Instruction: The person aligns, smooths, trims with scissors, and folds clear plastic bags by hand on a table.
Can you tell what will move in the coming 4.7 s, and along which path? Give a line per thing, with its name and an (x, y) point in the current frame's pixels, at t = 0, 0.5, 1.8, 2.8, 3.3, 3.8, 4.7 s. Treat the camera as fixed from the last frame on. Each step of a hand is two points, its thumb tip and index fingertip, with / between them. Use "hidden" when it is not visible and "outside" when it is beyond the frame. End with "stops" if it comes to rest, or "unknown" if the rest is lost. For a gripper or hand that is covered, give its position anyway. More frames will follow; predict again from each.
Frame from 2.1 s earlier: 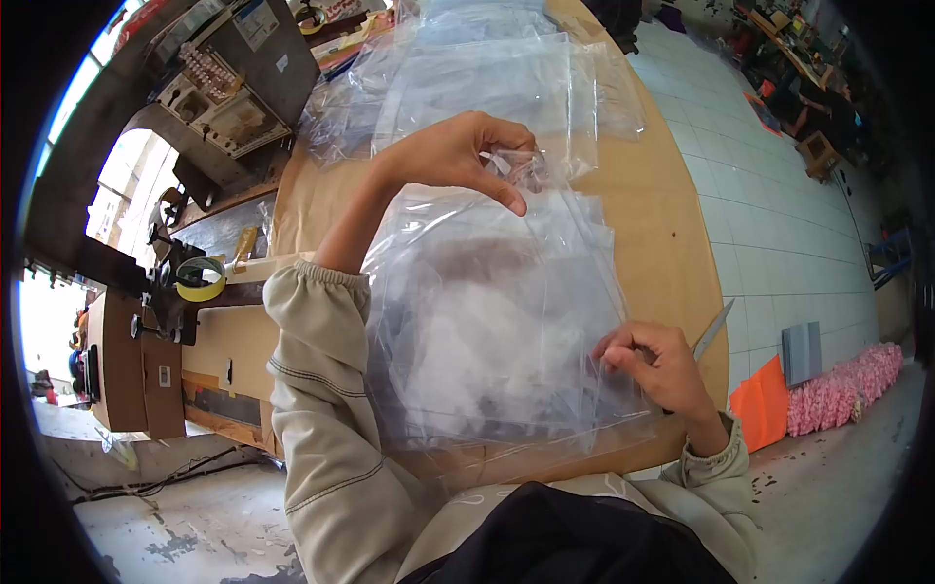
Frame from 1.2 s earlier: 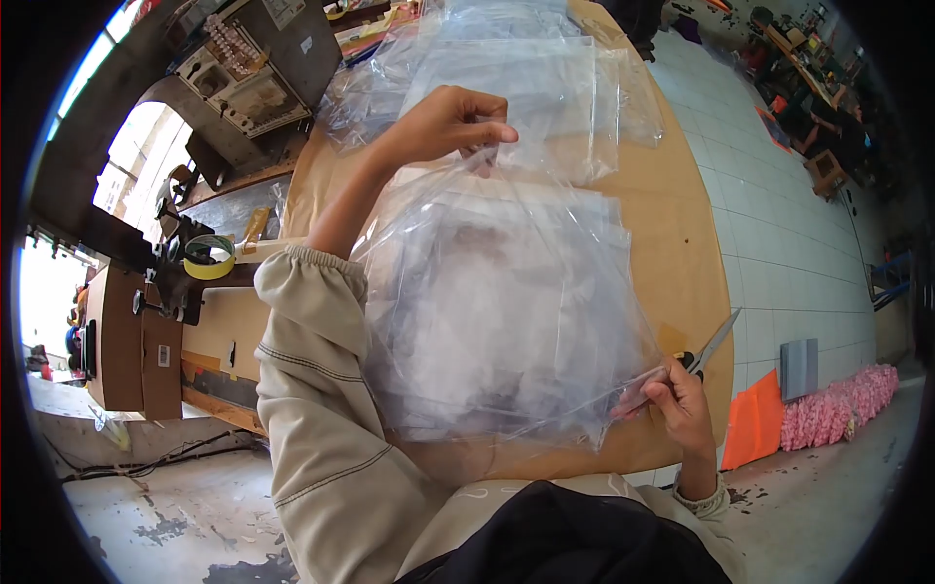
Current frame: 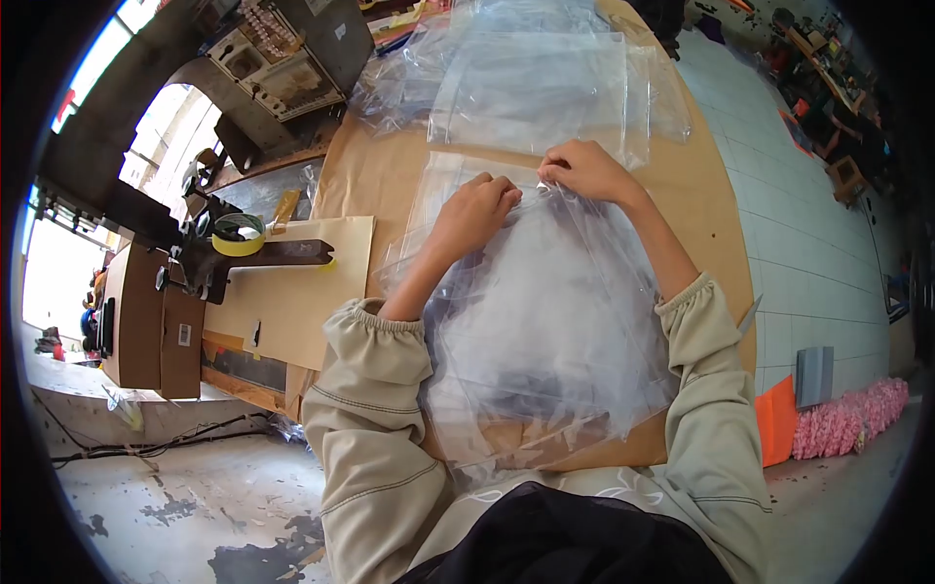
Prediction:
clear plastic bag: (538, 324) (532, 319) (532, 300) (527, 291) (534, 284) (540, 290) (536, 281)
left hand: (517, 194)/(507, 194) (504, 192)/(490, 181) (542, 257)/(561, 220) (513, 162)/(514, 162) (517, 162)/(520, 163) (537, 176)/(542, 163) (552, 162)/(529, 165)
right hand: (544, 171)/(549, 177) (542, 152)/(548, 162) (570, 174)/(568, 168) (548, 183)/(552, 186) (559, 153)/(545, 155) (553, 162)/(550, 164) (560, 188)/(574, 204)

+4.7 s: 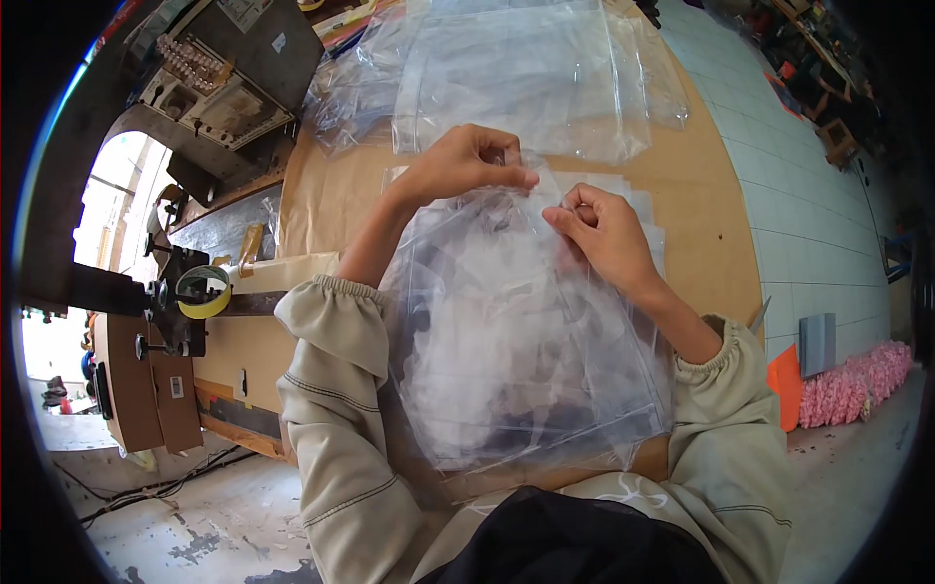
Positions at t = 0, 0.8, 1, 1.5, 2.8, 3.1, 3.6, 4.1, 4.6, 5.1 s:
clear plastic bag: (523, 321) (536, 335) (531, 341) (529, 338) (534, 327) (535, 322) (539, 324) (535, 329) (527, 273) (524, 320)
left hand: (533, 178)/(505, 183) (561, 283)/(548, 207) (550, 335)/(537, 262) (521, 337)/(498, 265) (474, 266)/(441, 214) (510, 305)/(482, 235) (434, 360)/(370, 307) (434, 414)/(414, 376) (320, 317)/(319, 261) (400, 312)/(357, 270)
right hand: (545, 209)/(562, 224) (648, 262)/(673, 267) (597, 273)/(615, 228) (585, 272)/(611, 213) (583, 208)/(577, 177) (551, 274)/(563, 204) (643, 327)/(668, 272) (660, 382)/(693, 322) (622, 182)/(598, 144) (617, 50)/(613, 55)

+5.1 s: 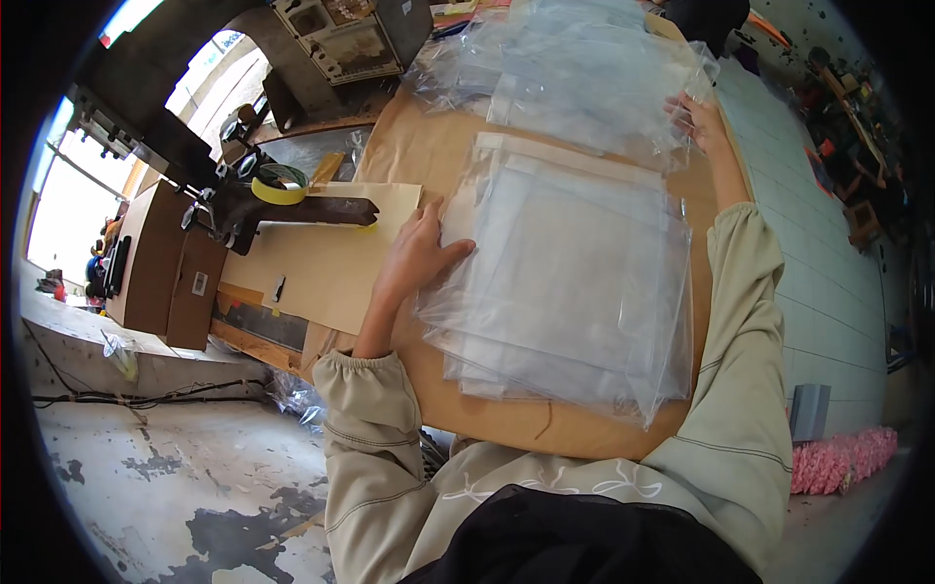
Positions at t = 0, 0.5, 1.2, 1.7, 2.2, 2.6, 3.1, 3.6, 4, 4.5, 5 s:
clear plastic bag: (596, 91) (572, 176) (595, 351) (594, 336) (659, 332) (654, 330) (640, 332) (624, 302) (621, 289) stops
left hand: (469, 243)/(437, 202) (462, 210)/(458, 191) (451, 290)/(438, 263) (550, 435)/(570, 398) (615, 452)/(641, 431) (652, 440)/(683, 419) (640, 449)/(662, 435) (558, 223)/(526, 183) (554, 262)/(532, 194) (551, 245)/(536, 198) (564, 240)/(533, 182)
right hand: (676, 88)/(672, 92) (611, 154)/(607, 128) (654, 413)/(648, 383) (610, 454)/(615, 433) (589, 412)/(584, 372) (586, 296)/(570, 256) (548, 232)/(559, 187) (539, 219)/(538, 179) (561, 199)/(549, 173) (552, 205)/(543, 176) (569, 192)/(565, 158)

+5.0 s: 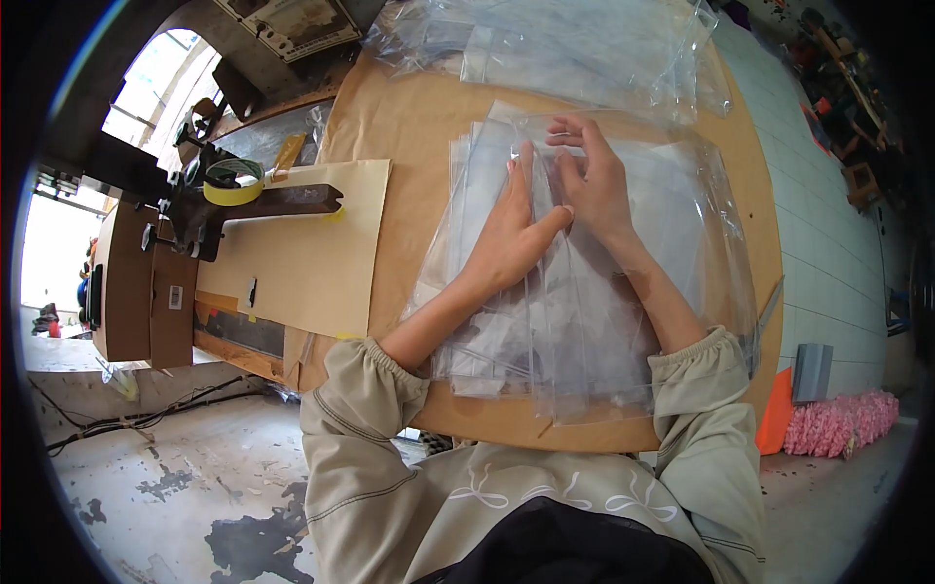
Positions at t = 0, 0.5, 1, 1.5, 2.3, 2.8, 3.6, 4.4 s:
clear plastic bag: (636, 266) (634, 268) (637, 266) (630, 274) (620, 286) (624, 289) (580, 280) (578, 281)
left hand: (559, 212)/(518, 144) (556, 184)/(532, 135) (530, 154)/(527, 142) (531, 153)/(523, 160) (518, 153)/(510, 160) (514, 152)/(504, 156) (560, 398)/(564, 362) (547, 407)/(566, 397)
right hand: (562, 155)/(554, 115) (554, 168)/(534, 121) (553, 190)/(543, 145) (595, 499)/(582, 456) (548, 419)/(546, 370) (554, 405)/(550, 384) (583, 374)/(592, 368) (739, 352)/(764, 331)

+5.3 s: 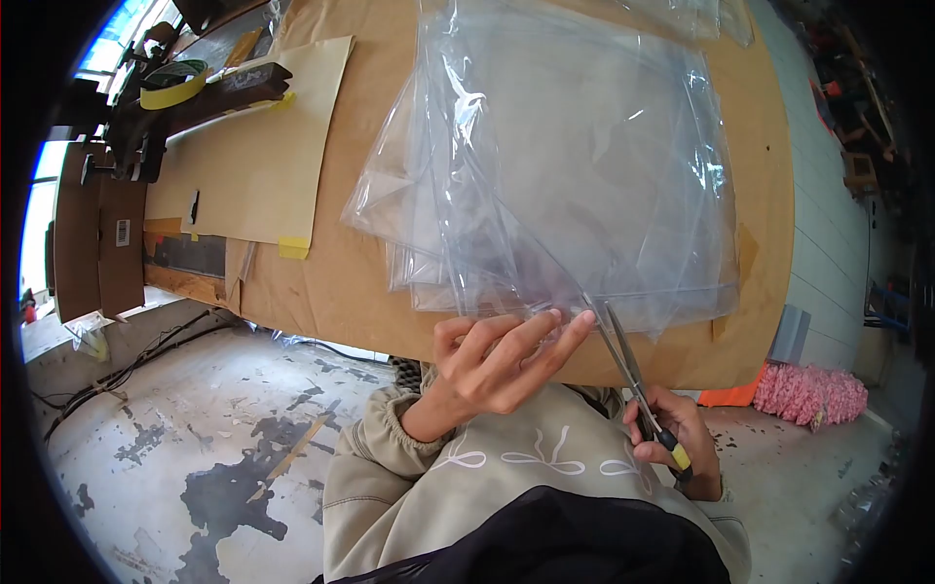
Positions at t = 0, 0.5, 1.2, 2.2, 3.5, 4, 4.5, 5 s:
clear plastic bag: (577, 168) (580, 173) (573, 176) (581, 175) (575, 173) (592, 185) (605, 195) (615, 202)
black and yellow scissors: (643, 401) (641, 402) (636, 396) (762, 322) hidden hidden (766, 244) (766, 244)
left hand: (542, 331)/(584, 317) (542, 334)/(585, 312) (544, 342)/(582, 306) (528, 329)/(556, 315) (507, 352)/(491, 372) unknown
right hand: (625, 454)/(628, 421) (623, 453)/(633, 419) (611, 438)/(631, 409) (743, 323)/(768, 297) (472, 12)/outside unknown

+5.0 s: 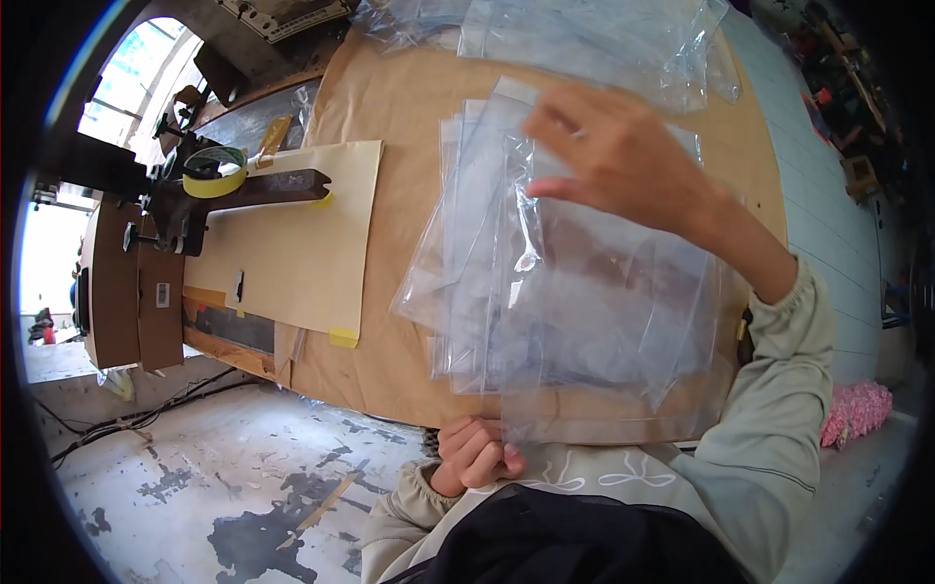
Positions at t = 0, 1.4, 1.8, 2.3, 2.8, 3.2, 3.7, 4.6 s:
clear plastic bag: (617, 292) (610, 326) (602, 331) (586, 301) (602, 299) (619, 298) (592, 279) (582, 289)
black and yellow scissors: (747, 324) (754, 313) stops
left hand: (505, 438)/(492, 449) (509, 434)/(480, 413) (488, 426)/(485, 438) (477, 427)/(446, 417) (620, 424)/(650, 375) (641, 424)/(668, 391) (668, 398)/(696, 363) (649, 437)/(678, 406)
right hand: (546, 166)/(557, 131) (746, 361)/(753, 338) (713, 364)/(723, 337) (754, 382)/(751, 366) (671, 447)/(669, 443) (657, 392)/(664, 359) (637, 183)/(642, 150) (592, 126)/(632, 104)

